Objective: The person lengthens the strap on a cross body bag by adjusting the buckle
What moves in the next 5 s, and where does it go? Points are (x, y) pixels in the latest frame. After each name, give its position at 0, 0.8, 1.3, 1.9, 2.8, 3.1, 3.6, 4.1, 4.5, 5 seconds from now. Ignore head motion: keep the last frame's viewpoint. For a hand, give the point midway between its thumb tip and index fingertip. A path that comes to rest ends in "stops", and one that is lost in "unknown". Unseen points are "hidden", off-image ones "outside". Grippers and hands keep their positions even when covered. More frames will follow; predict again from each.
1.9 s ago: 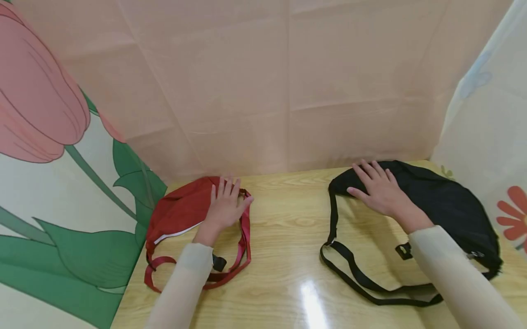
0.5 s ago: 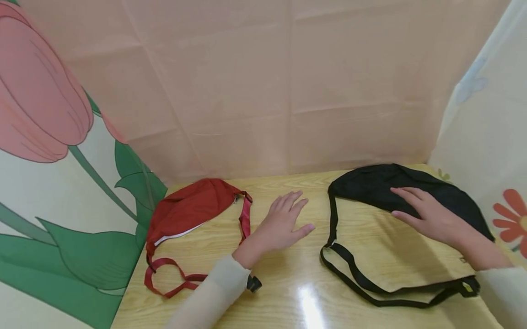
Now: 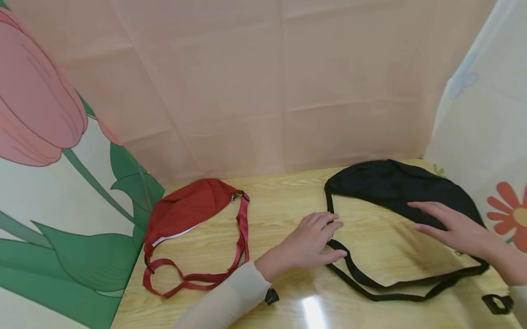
black cross body bag with adjustable strap: (416, 192) (416, 192) (415, 193) (413, 194) (400, 194) (398, 192) (393, 192) (389, 191) stops
left hand: (354, 239) (390, 284) (381, 288) (356, 265) (320, 230) (308, 218) (301, 216) (353, 224) (396, 230) (400, 232)
right hand: (421, 216) (454, 244) (468, 263) (470, 266) (440, 241) (429, 243) (423, 231) (410, 230) stops

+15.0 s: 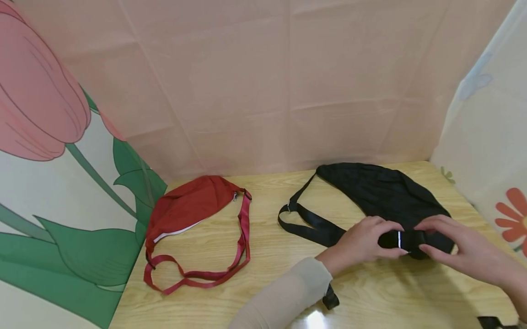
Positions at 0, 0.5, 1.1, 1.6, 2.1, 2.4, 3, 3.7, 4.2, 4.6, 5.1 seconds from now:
right hand: (427, 241) (422, 240) (431, 240) (426, 242) (422, 243) (425, 243) (420, 245) (427, 234) (432, 231) (427, 238) (441, 226)

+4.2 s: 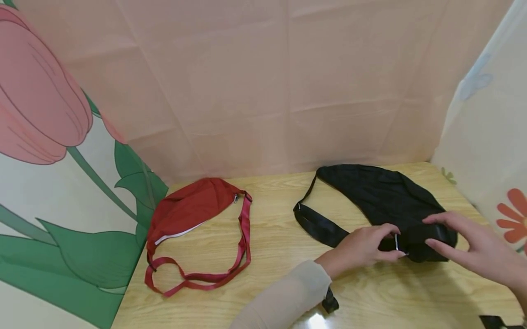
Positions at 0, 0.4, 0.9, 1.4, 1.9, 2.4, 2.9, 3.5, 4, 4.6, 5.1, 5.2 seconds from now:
left hand: (411, 246) (412, 246) (410, 247) (407, 247) (412, 248) (409, 248) (401, 244) (392, 239) stops
right hand: (433, 232) (428, 239) (442, 227) (452, 213) (435, 214) (431, 227) (429, 221) (434, 217) (434, 216) (434, 216) (416, 229) (413, 233)

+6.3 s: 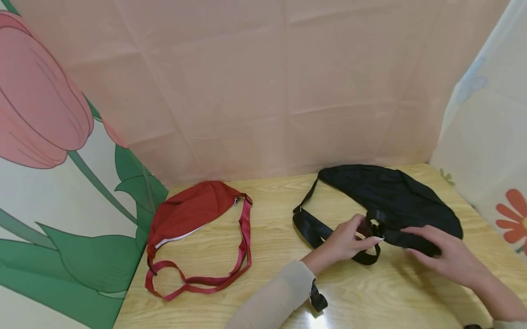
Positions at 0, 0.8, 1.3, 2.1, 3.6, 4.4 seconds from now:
right hand: (415, 244) (417, 241) (418, 239) (422, 236) (427, 231) (430, 231)

